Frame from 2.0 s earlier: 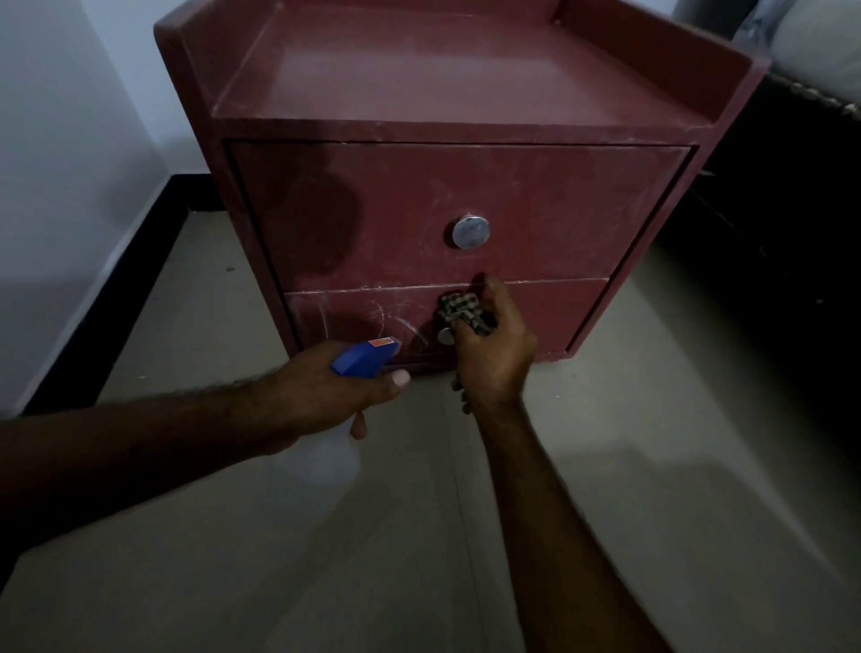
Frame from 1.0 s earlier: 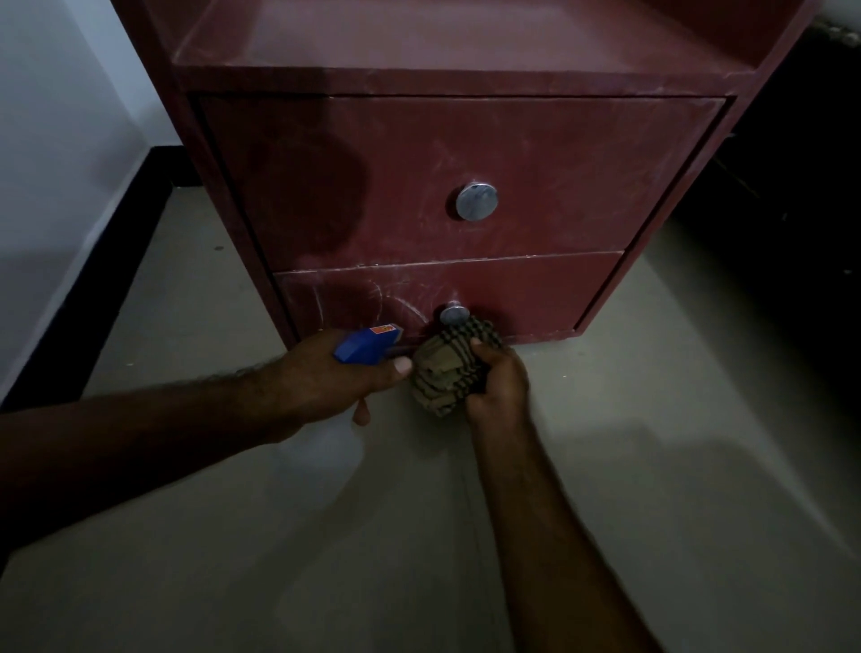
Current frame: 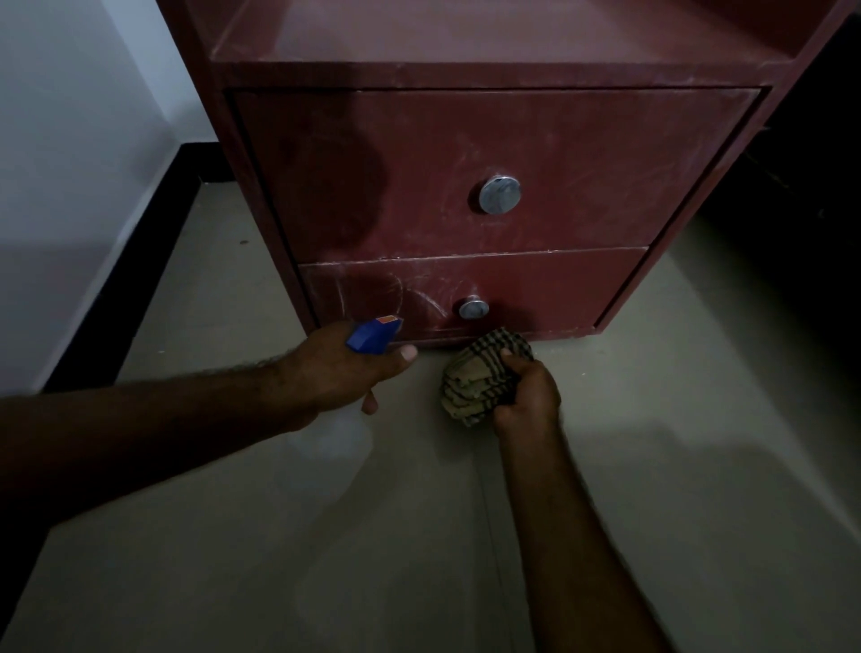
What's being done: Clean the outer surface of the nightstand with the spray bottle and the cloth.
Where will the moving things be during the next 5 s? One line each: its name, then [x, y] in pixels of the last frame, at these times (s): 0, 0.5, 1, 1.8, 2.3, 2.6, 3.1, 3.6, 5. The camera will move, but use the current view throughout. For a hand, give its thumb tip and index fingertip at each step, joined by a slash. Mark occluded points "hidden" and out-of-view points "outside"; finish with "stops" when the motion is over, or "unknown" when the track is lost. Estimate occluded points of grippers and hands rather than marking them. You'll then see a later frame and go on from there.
translucent spray bottle with blue nozzle: [342, 417] [321, 414] [304, 417] [314, 404] [300, 413] [297, 409] [299, 409] [308, 403] [298, 402]
checkered beige and black cloth: [482, 374] [462, 378] [430, 363] [418, 341] [421, 320] [424, 301] [459, 322] [455, 302] [456, 296]
left hand: [415, 349]/[388, 363] [391, 338]/[375, 346] [372, 338]/[361, 354] [368, 323]/[358, 353] [357, 330]/[345, 356] [352, 327]/[342, 346] [358, 327]/[346, 346] [363, 321]/[348, 356] [355, 316]/[341, 343]
right hand: [497, 361]/[498, 352] [472, 362]/[485, 354] [438, 349]/[453, 339] [433, 330]/[430, 322] [431, 322]/[433, 307] [437, 289]/[423, 280] [473, 299]/[503, 299] [458, 278]/[509, 271] [458, 276]/[493, 266]

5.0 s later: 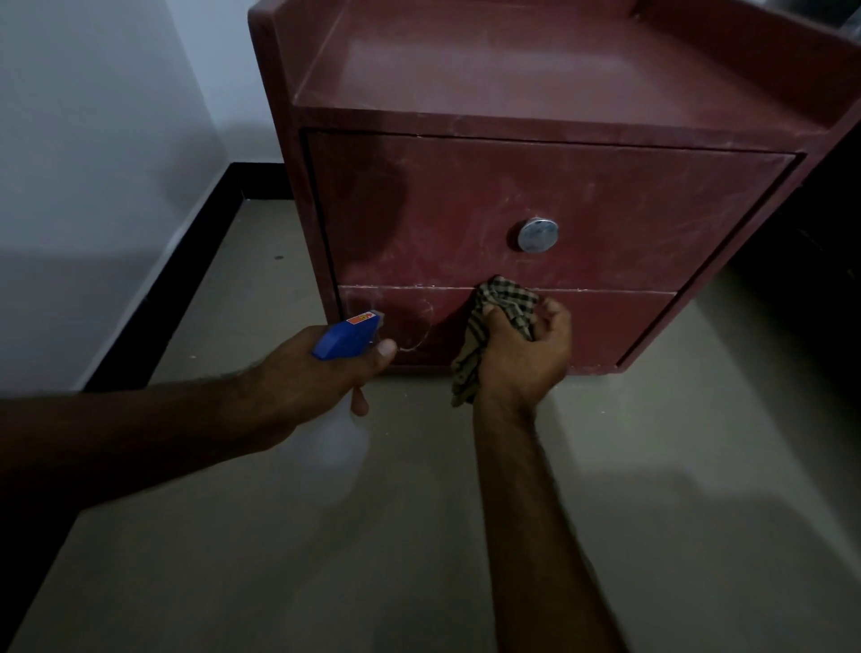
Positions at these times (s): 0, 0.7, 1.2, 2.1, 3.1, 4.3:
translucent spray bottle with blue nozzle: [331, 419] [322, 424] [322, 425] [321, 429] [314, 435] [324, 431]
checkered beige and black cloth: [486, 327] [451, 335] [452, 344] [449, 383] [386, 388] [412, 379]
left hand: [393, 340]/[375, 365] [384, 348]/[366, 369] [384, 350]/[367, 369] stops
right hand: [489, 308]/[524, 300] [453, 327]/[486, 313] [451, 336]/[488, 316] [451, 369]/[483, 362] [403, 369]/[432, 361] [425, 362]/[445, 354]

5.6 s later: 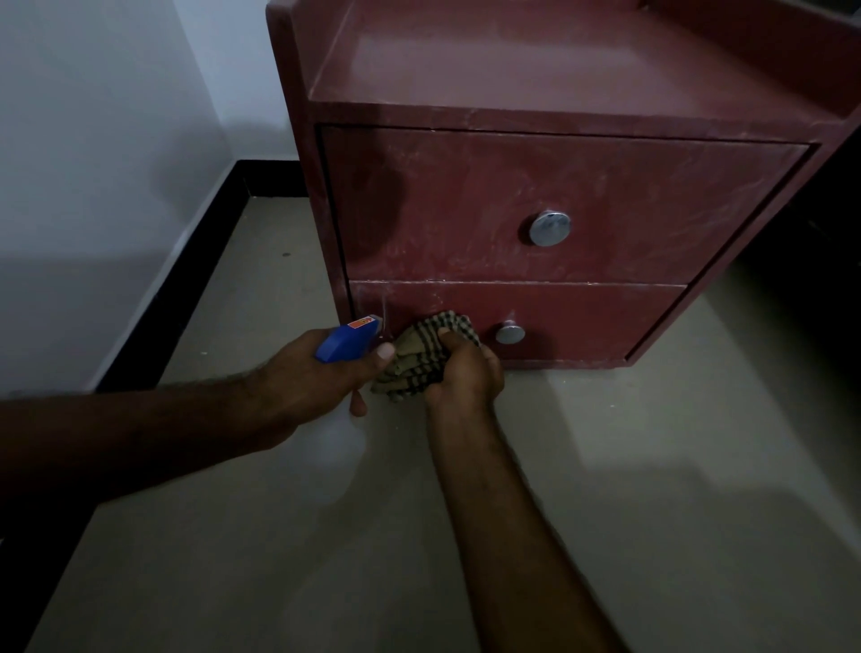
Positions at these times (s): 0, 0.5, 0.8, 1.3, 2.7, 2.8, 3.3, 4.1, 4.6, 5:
translucent spray bottle with blue nozzle: [327, 420] [323, 419] [317, 421] [314, 421] [290, 443] [290, 439] [288, 407] [279, 403] [281, 416] [279, 422]
checkered beige and black cloth: [424, 351] [425, 348] [427, 337] [427, 336] [453, 396] [451, 397] [426, 395] [403, 384] [385, 379] [381, 376]
left hand: [393, 345]/[381, 362] [387, 343]/[379, 359] [382, 344]/[370, 360] [377, 346]/[364, 362] [363, 375]/[334, 395] [360, 371]/[336, 389] [347, 335]/[333, 356] [339, 325]/[321, 340] [338, 337]/[324, 353] [336, 344]/[320, 361]
right hand: [432, 337]/[450, 331] [437, 332]/[453, 324] [438, 320]/[458, 312] [439, 318]/[460, 312] [465, 379]/[470, 369] [463, 381]/[466, 370] [434, 377]/[440, 366] [410, 365]/[433, 357] [397, 359]/[424, 351] [390, 357]/[418, 349]

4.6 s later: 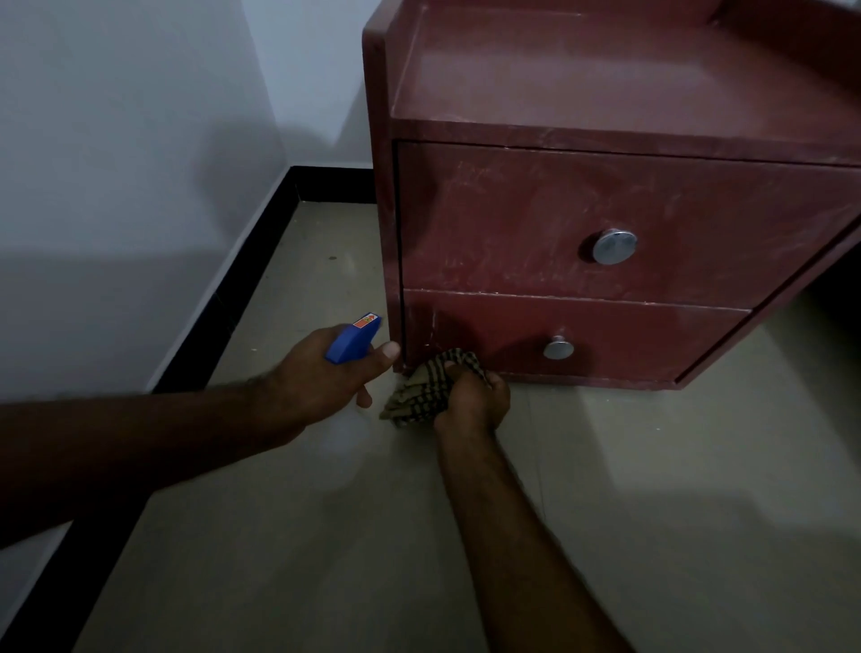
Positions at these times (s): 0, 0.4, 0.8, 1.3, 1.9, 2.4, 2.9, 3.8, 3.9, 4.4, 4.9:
translucent spray bottle with blue nozzle: [336, 417] [334, 423] [334, 422] [325, 415] [322, 418] [323, 410] [319, 410] [314, 397] [314, 399] stops
checkered beige and black cloth: [428, 386] [424, 383] [415, 381] [418, 369] [415, 342] [458, 344] [415, 332] [394, 310] [394, 310] [391, 328] [396, 372]
left hand: [394, 344]/[378, 359] [391, 350]/[373, 366] [389, 350]/[374, 366] [378, 342]/[362, 357] [377, 344]/[363, 359] [377, 337]/[361, 354] [374, 333]/[358, 346] [365, 316]/[349, 330] [365, 321]/[350, 336] [365, 325]/[351, 345] [362, 327]/[347, 348]
right hand: [442, 367]/[468, 361] [435, 365]/[462, 359] [428, 361]/[455, 361] [430, 342]/[464, 342] [431, 319]/[466, 320] [478, 315]/[517, 316] [420, 306]/[462, 299] [398, 293]/[429, 270] [397, 297]/[427, 274] [392, 307]/[421, 287] [393, 362]/[416, 350]

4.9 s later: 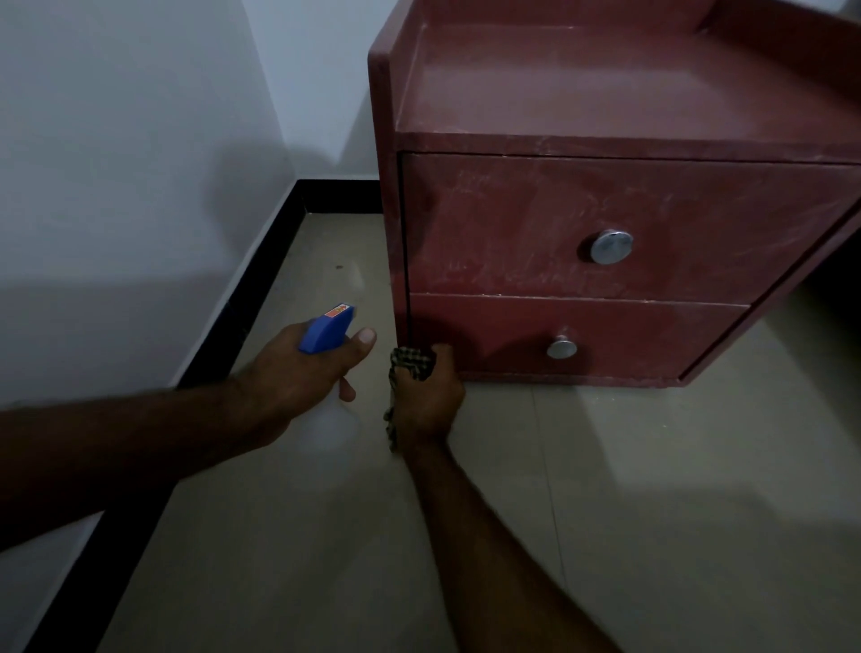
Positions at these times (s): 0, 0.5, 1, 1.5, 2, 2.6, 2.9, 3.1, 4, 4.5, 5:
translucent spray bottle with blue nozzle: [324, 405] [335, 419] [372, 430] [408, 430] [461, 430] [514, 439] [536, 438] [546, 435] [625, 433] [633, 441] [646, 425]
checkered beige and black cloth: [404, 374] [403, 397] [434, 403] [472, 413] [527, 407] [609, 408] [651, 407] [654, 405] [684, 411] [678, 382] [698, 350]
left hand: [371, 329]/[357, 351] [384, 344]/[365, 368] [426, 358]/[408, 384] [462, 363]/[444, 356] [509, 363]/[490, 367] [567, 372]/[549, 374] [583, 374]/[565, 382] [596, 372]/[569, 400] [678, 344]/[643, 387] [674, 355]/[647, 373] [687, 335]/[657, 333]
right hand: [401, 365]/[422, 353] [410, 373]/[437, 363] [449, 380]/[478, 370] [490, 396]/[524, 396] [542, 391]/[577, 397] [634, 400]/[659, 410] [673, 401]/[690, 409] [669, 395]/[667, 394] [693, 410]/[697, 401] [699, 390]/[699, 376] [710, 354]/[713, 341]

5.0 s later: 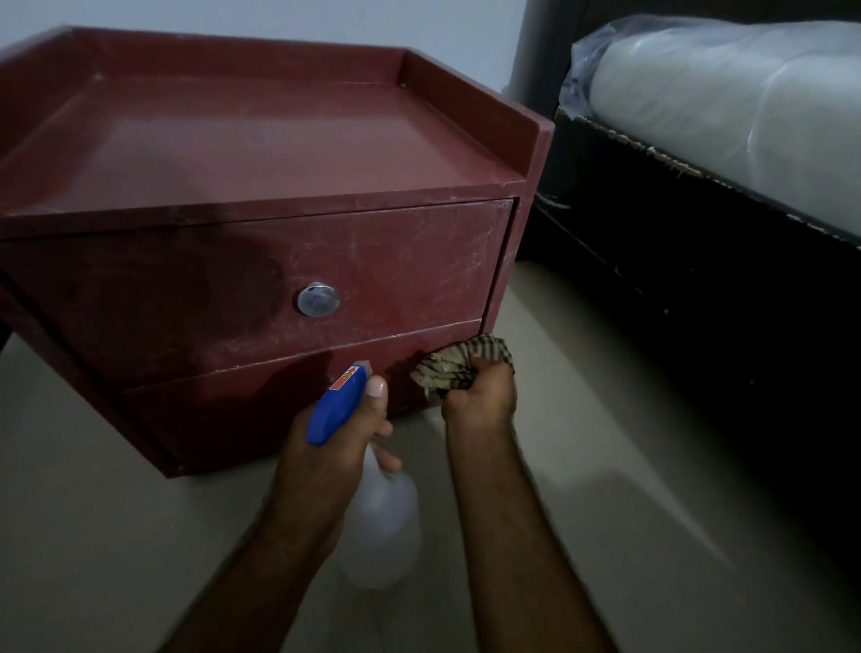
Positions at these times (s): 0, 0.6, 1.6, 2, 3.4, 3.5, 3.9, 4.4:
translucent spray bottle with blue nozzle: [370, 479] [370, 450] [349, 438] [347, 441] [285, 447] [281, 444] [261, 444] [234, 448]
checkered beige and black cloth: [457, 365] [472, 300] [500, 265] [525, 229] [447, 255] [391, 262] [455, 259] [315, 258]
left hand: [377, 382]/[380, 375] [375, 347]/[387, 370] [355, 318]/[373, 355] [349, 319]/[374, 364] [272, 325]/[307, 365] [265, 327]/[299, 358] [239, 323]/[278, 363] [213, 330]/[250, 344]
right hand: [464, 368]/[470, 352] [472, 291]/[484, 278] [507, 254]/[526, 243] [522, 222]/[584, 203] [430, 254]/[489, 208] [383, 262]/[437, 208] [444, 263]/[500, 221] [329, 288]/[348, 211]

